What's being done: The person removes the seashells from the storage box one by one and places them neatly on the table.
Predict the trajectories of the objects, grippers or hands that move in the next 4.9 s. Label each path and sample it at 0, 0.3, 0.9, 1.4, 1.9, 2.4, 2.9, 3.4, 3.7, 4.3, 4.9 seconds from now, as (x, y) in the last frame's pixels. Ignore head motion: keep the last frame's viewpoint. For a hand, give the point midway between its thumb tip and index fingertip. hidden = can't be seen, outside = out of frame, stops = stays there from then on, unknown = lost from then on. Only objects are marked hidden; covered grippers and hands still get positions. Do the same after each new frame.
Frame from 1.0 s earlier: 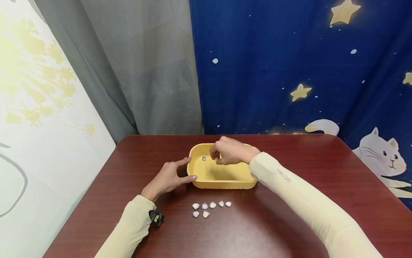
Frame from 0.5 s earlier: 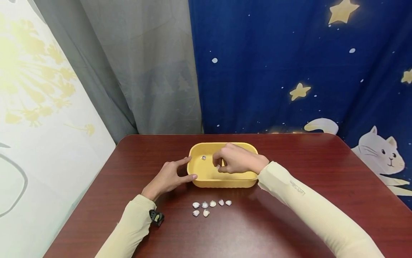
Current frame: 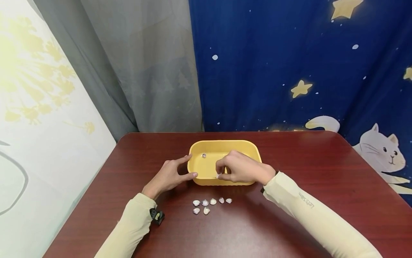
white seashell: (218, 176) (219, 182) (214, 197) (214, 207) stops
right hand: (216, 179) (217, 185) (214, 201) (215, 210) (216, 212) (214, 211) (215, 200) (215, 182) (210, 169) (200, 156) (201, 157)

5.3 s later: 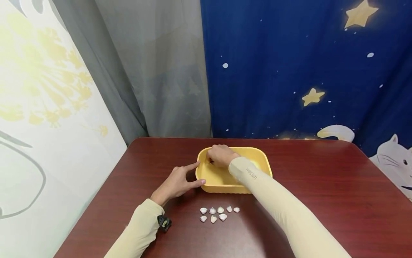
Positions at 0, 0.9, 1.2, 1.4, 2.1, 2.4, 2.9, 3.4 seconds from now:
purple-gray seashell: hidden (216, 160) (220, 160) (223, 161) (228, 170) (232, 178) (235, 199) (234, 213)
right hand: (209, 163) (213, 163) (217, 162) (219, 163) (225, 171) (229, 180) (233, 201) (232, 214)

